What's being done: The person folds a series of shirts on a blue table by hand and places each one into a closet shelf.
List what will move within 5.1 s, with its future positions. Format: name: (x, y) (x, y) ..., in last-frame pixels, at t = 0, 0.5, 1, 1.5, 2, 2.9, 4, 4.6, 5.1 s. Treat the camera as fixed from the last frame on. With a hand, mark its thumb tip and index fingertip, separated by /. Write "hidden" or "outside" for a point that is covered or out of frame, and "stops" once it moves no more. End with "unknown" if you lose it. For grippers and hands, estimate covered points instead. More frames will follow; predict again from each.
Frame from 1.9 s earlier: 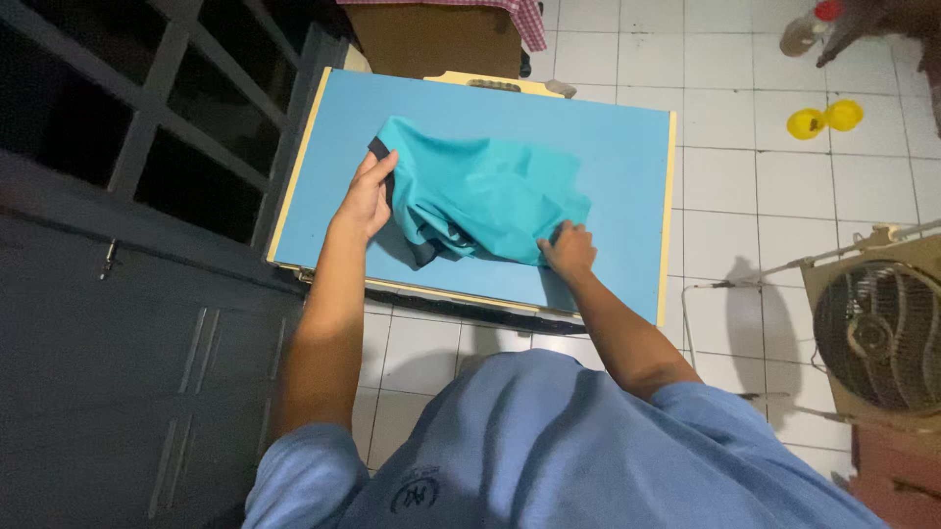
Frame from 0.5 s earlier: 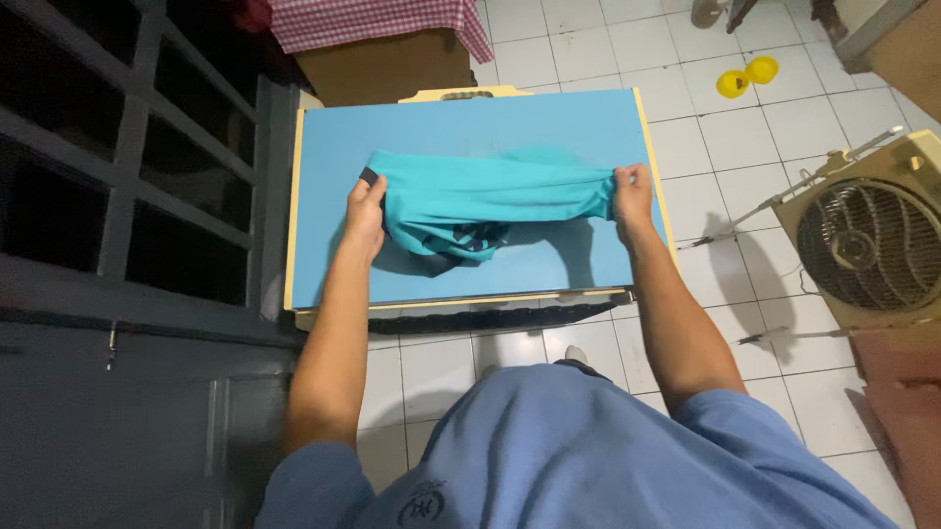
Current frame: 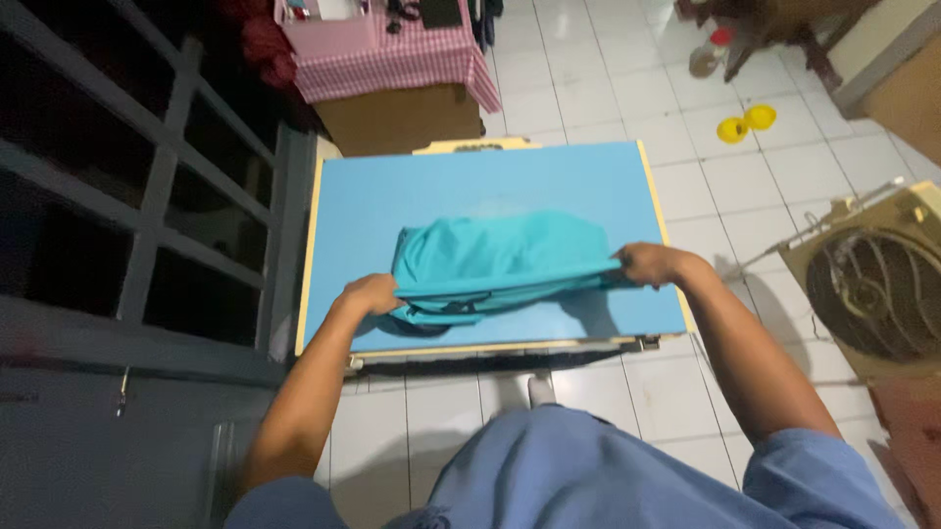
teal sports jersey: (500, 264) (504, 216) (519, 300) (515, 184) (478, 192) (491, 230) (496, 266) (492, 267) (502, 259)
left hand: (403, 302)/(396, 293) (417, 229)/(417, 213) (386, 302)/(391, 296) (404, 136)/(386, 104) (427, 271)/(411, 246) (417, 321)/(417, 309) (449, 384)/(444, 358) (444, 365)/(441, 357) (408, 272)/(405, 263)
right hand: (610, 275)/(613, 272) (636, 151)/(630, 157) (669, 242)/(657, 239) (625, 105)/(646, 62) (543, 267)/(549, 245) (601, 298)/(598, 284) (624, 301)/(616, 304) (623, 309)/(611, 307) (633, 274)/(616, 258)

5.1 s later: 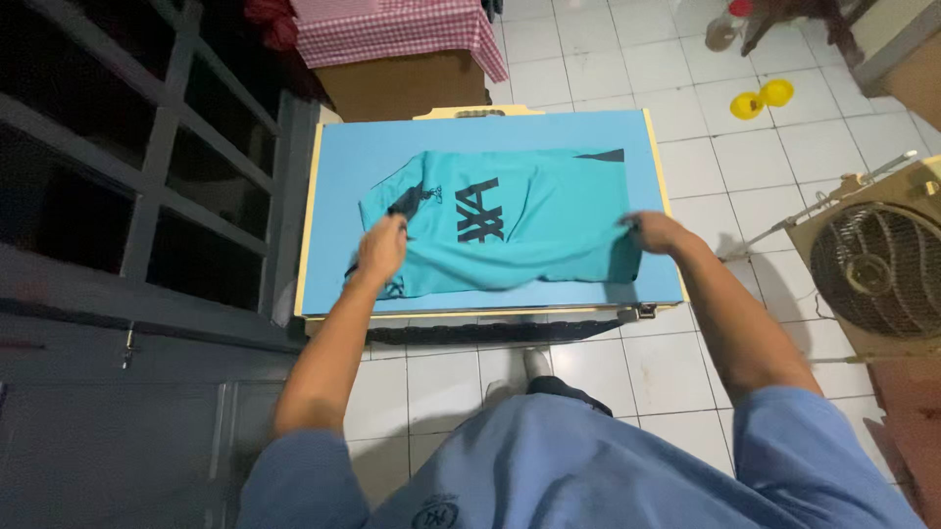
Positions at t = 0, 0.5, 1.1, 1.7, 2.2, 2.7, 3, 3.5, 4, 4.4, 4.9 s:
teal sports jersey: (500, 223) (500, 217) (508, 221) (497, 227) (488, 230) (498, 220) (498, 222) (509, 217) (491, 215) (467, 227) (380, 290)
left hand: (405, 233)/(402, 225) (414, 189)/(404, 172) (401, 171)/(398, 162) (390, 275)/(381, 259) (451, 270)/(445, 244) (447, 269)/(436, 243) (439, 272)/(423, 246) (451, 258)/(433, 238) (455, 268)/(443, 243) (442, 258)/(423, 237) (355, 286)/(376, 276)
right hand: (631, 240)/(616, 225) (597, 186)/(594, 150) (578, 171)/(573, 159) (616, 226)/(626, 211) (590, 212)/(606, 204) (565, 198)/(579, 185) (573, 217)/(612, 203) (543, 183)/(551, 173) (510, 246)/(532, 201) (487, 224)/(481, 222) (393, 284)/(372, 279)

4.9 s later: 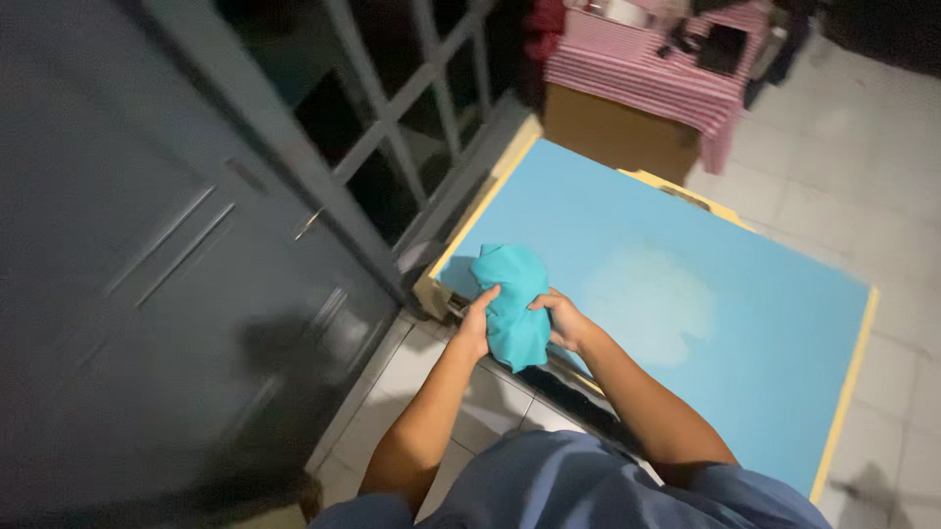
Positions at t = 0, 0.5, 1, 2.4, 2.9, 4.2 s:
teal sports jersey: (513, 301) (468, 401) outside hidden hidden hidden
left hand: (495, 286)/(513, 287) (442, 411)/(452, 384) outside unknown
right hand: (530, 305)/(513, 289) (485, 403)/(461, 365) outside unknown

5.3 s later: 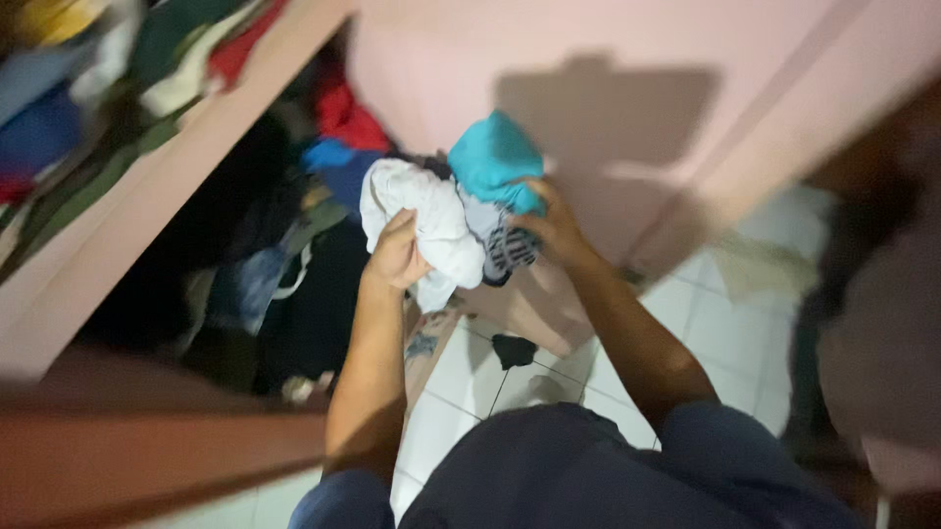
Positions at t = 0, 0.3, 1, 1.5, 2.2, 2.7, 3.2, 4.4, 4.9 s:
teal sports jersey: (497, 159) (653, 289) outside hidden hidden hidden hidden hidden hidden
white shirt: (423, 228) (558, 296) outside outside hidden hidden hidden hidden hidden
grey and black shirt with printed text: (497, 242) (603, 349) outside outside hidden hidden hidden hidden hidden
left hand: (422, 218)/(443, 203) (586, 296)/(591, 291) outside unknown
right hand: (514, 223)/(506, 195) (627, 327)/(629, 310) outside outside unknown

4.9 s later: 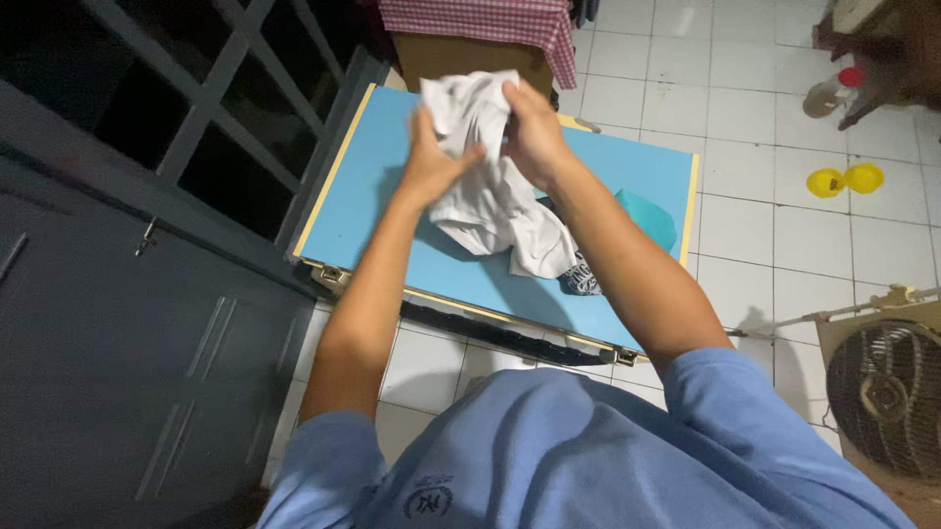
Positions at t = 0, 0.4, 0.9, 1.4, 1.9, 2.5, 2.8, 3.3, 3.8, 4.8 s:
white shirt: (488, 173) (468, 165) (436, 144) (467, 202) (477, 202) (487, 198) (469, 200) (465, 190) (495, 212) (468, 188)
left hand: (477, 143)/(430, 91) (406, 107)/(408, 85) (337, 51)/(312, 22) (473, 164)/(479, 156) (478, 178)/(484, 138) (466, 202)/(461, 201) (449, 138)/(470, 141) (397, 139)/(368, 131) (472, 175)/(469, 173) (449, 135)/(428, 114)
right hand: (512, 83)/(492, 83) (533, 51)/(556, 53) (518, 146)/(510, 143) (503, 104)/(482, 117) (489, 184)/(496, 169) (555, 104)/(564, 111) (500, 200)/(499, 177) (507, 117)/(487, 113) (531, 106)/(522, 106) (513, 102)/(492, 104)

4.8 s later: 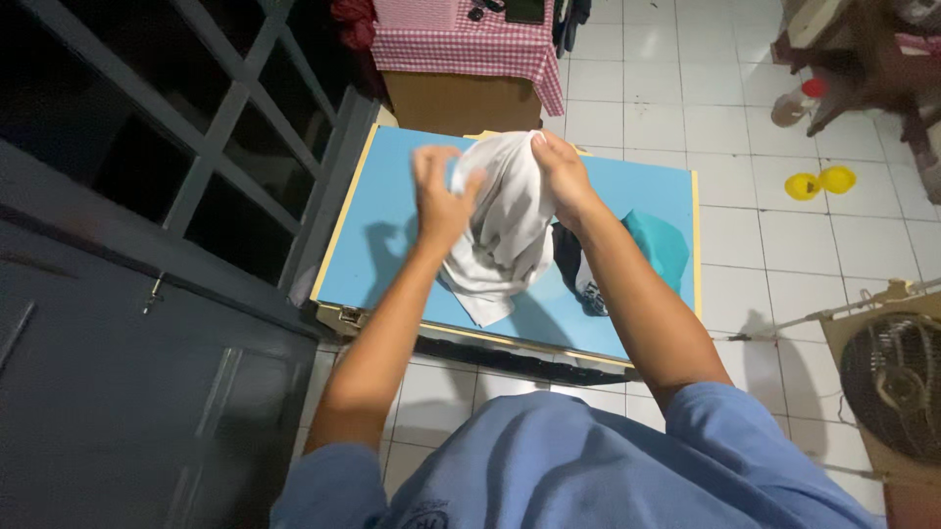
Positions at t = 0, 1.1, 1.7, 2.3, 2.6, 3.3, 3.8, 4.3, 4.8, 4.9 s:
white shirt: (497, 223) (515, 222) (523, 187) (527, 191) (489, 193) (498, 187) (484, 175) (478, 195) (520, 205) (521, 205)
left hand: (479, 174)/(458, 156) (525, 118)/(523, 125) (449, 164)/(434, 148) (493, 101)/(492, 117) (498, 57)/(506, 68) (456, 97)/(475, 100) (389, 65)/(411, 67) (440, 126)/(452, 129) (495, 204)/(483, 182) (491, 196)/(487, 182)
right hand: (537, 139)/(516, 141) (527, 181)/(529, 168) (576, 92)/(541, 99) (598, 122)/(606, 125) (498, 169)/(514, 170) (543, 109)/(560, 97) (549, 141)/(548, 150) (509, 130)/(502, 126) (559, 118)/(533, 119) (557, 116)/(532, 121)

